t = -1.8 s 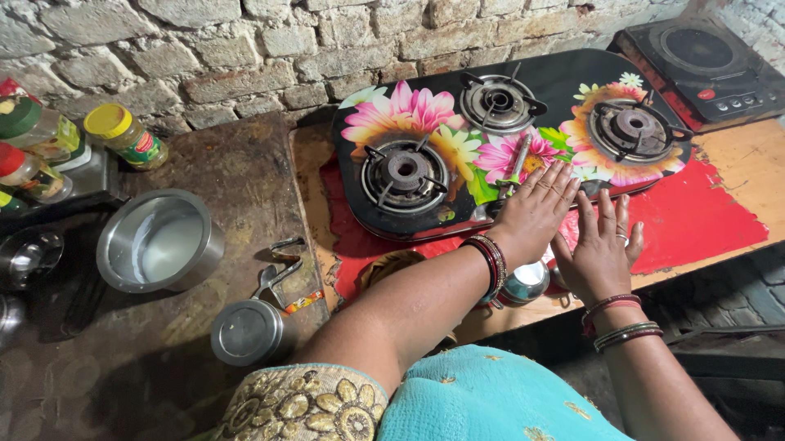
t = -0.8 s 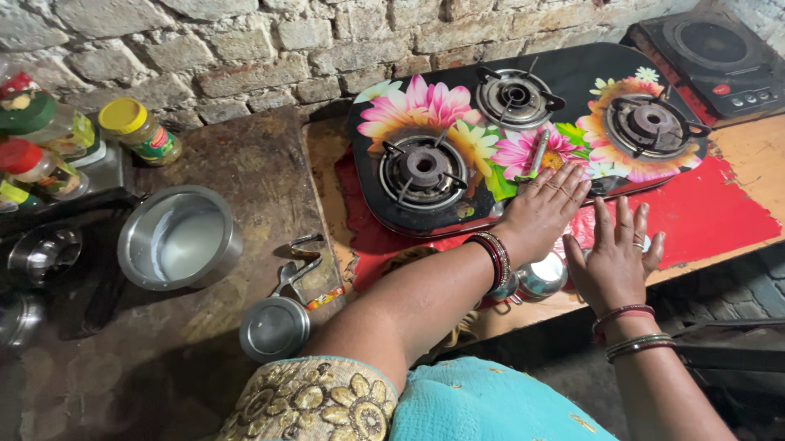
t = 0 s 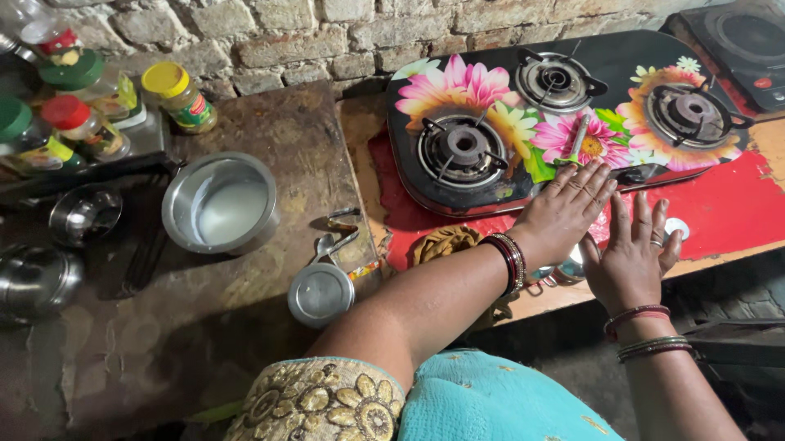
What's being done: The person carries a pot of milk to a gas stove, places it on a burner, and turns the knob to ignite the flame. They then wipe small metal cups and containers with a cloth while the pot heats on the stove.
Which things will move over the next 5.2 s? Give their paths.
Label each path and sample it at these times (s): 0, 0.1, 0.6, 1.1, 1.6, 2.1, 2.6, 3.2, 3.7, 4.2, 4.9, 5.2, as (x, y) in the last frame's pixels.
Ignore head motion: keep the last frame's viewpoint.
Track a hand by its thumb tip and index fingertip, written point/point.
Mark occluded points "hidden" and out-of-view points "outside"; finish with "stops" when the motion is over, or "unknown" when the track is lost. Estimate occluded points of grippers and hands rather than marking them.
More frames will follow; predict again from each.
steel pot of milk: (221, 203) (221, 203) (221, 203) (221, 203) (221, 203) (221, 203) (221, 203) (221, 203) (221, 203) (221, 203) (246, 194) (255, 194)
left hand: (587, 224)/(611, 176) (582, 232)/(608, 184) (566, 258)/(592, 207) (541, 268)/(571, 231) (463, 288)/(488, 250) (395, 303)/(416, 257) (352, 318)/(369, 268) (298, 299)/(302, 248) (227, 269)/(225, 225) (232, 253)/(236, 218) (226, 250)/(227, 231) (221, 258)/(225, 250)
right hand: (581, 236)/(618, 197) (578, 238)/(616, 196) (560, 267)/(596, 221) (536, 281)/(580, 237) (457, 302)/(506, 263) (391, 309)/(431, 267) (357, 314)/(381, 267) (293, 300)/(320, 247) (227, 274)/(242, 223) (256, 250)/(264, 213) (280, 259)/(277, 240) (271, 254)/(286, 246)

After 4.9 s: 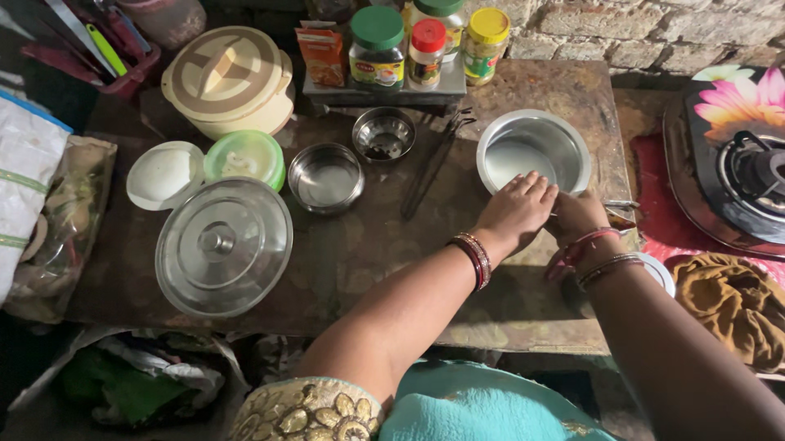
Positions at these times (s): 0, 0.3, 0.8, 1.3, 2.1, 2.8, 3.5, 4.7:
steel pot of milk: (532, 154) (549, 156) (648, 145) outside outside outside outside outside
left hand: (546, 202)/(550, 184) (543, 207)/(539, 201) (637, 209)/(648, 195) (763, 231)/(761, 221) outside outside outside outside
right hand: (549, 224)/(551, 205) (549, 218)/(564, 214) (635, 210)/(643, 200) (740, 260)/(769, 245) outside outside outside outside

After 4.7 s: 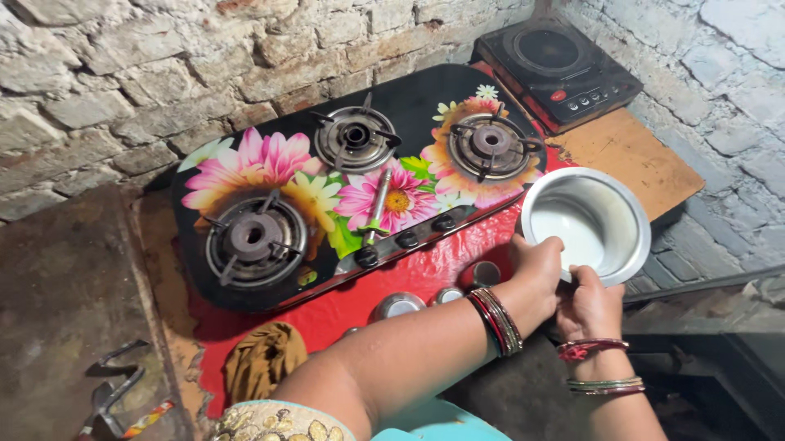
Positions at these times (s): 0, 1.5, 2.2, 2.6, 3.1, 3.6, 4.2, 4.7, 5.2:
steel pot of milk: (585, 227) (572, 225) stops
steel gas lighter with green grip: (379, 205) (379, 205) (379, 205) (379, 205) (379, 205) (413, 182) (454, 155) (469, 152) (469, 151)
left hand: (560, 244)/(538, 236) (526, 232)/(521, 219) (450, 226)/(449, 216) (446, 236)/(442, 207) (452, 211)/(470, 166) (412, 163)/(405, 137) (449, 159)/(444, 150) (457, 160)/(450, 152) (459, 162)/(450, 154)
right hand: (573, 264)/(584, 248) (577, 239)/(606, 227) (452, 224)/(452, 234) (447, 218)/(449, 234) (444, 225)/(444, 218) (379, 225)/(379, 215) (447, 192)/(447, 173) (450, 178)/(451, 160) (452, 177)/(452, 161)

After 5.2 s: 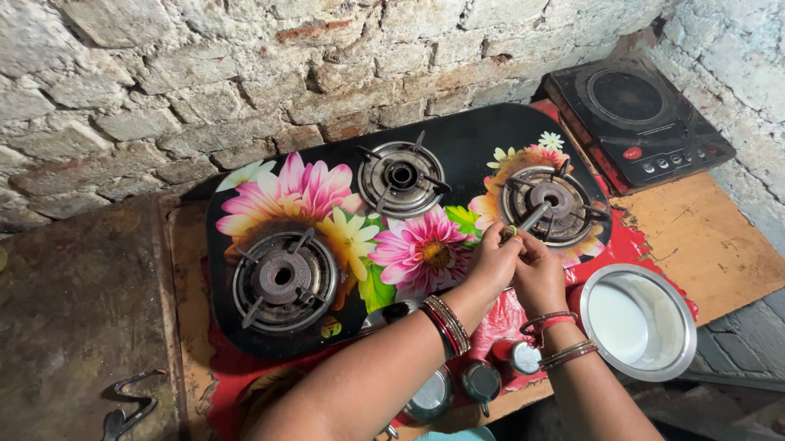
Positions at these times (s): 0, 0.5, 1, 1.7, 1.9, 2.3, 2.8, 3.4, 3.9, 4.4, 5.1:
steel gas lighter with green grip: (529, 222) (529, 226) (518, 221) (460, 224) (454, 230) stops
left hand: (516, 240)/(507, 223) (514, 245)/(502, 226) (506, 247)/(489, 230) (489, 258)/(487, 241) (507, 272)/(503, 250) (494, 292)/(490, 273) (483, 308)/(487, 280) (479, 311)/(486, 284) stops
right hand: (505, 252)/(507, 232) (508, 251)/(509, 234) (490, 266)/(499, 236) (468, 276)/(478, 259) (515, 270)/(522, 254) (499, 281)/(492, 287) (494, 276)/(481, 274) (492, 280)/(487, 282) (496, 280)/(492, 283) (493, 282)/(495, 288) (497, 282)/(506, 286)

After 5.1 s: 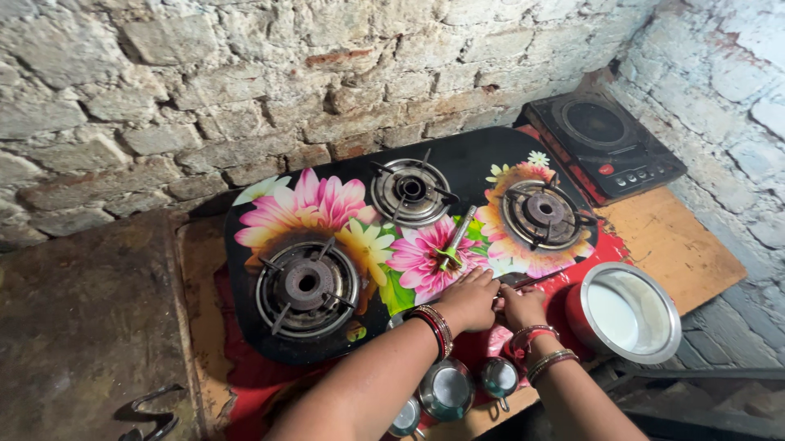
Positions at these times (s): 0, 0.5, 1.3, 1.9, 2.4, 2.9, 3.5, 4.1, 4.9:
steel pot of milk: (626, 312) (626, 312) (645, 313) (640, 317) (654, 314) (659, 228) (600, 183) stops
left hand: (491, 310)/(496, 283) (539, 306)/(553, 269) (604, 315)/(575, 299) (606, 322)/(592, 319) (617, 313)/(602, 313) (611, 235)/(594, 237) (558, 185)/(546, 191) (563, 190)/(548, 198) (561, 189)/(554, 198)
right hand: (502, 285)/(509, 289) (544, 295)/(561, 270) (605, 325)/(605, 310) (638, 355)/(676, 370) (655, 354)/(652, 348) (666, 266)/(669, 264) (618, 204)/(618, 211) (618, 203)/(620, 211) (622, 201)/(627, 211)

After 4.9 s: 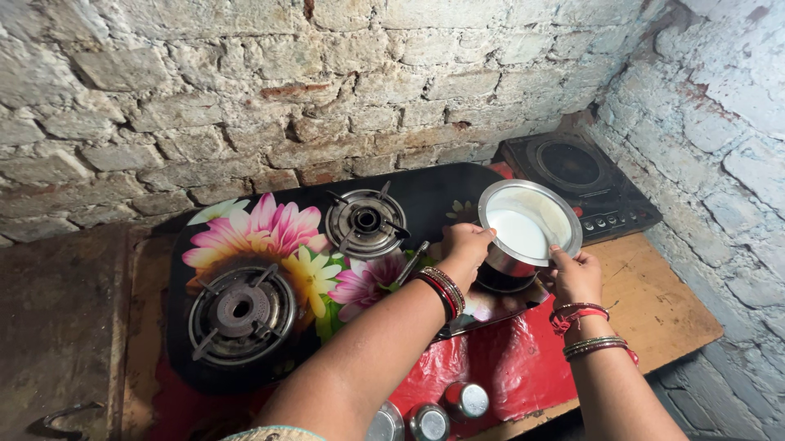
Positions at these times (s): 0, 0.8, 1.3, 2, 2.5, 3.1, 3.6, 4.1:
left hand: (494, 230)/(488, 239) (502, 247)/(499, 225) (496, 278)/(497, 242) (508, 298)/(500, 246) (513, 303)/(503, 254) (512, 306)/(511, 257) (496, 303)/(494, 253) (473, 347)/(493, 302)
right hand: (555, 246)/(560, 256) (549, 258)/(547, 262) (545, 257)/(550, 258) (553, 258)/(564, 256) (556, 259)/(559, 259) (546, 264)/(560, 259) (557, 272)/(585, 266) (493, 335)/(512, 307)

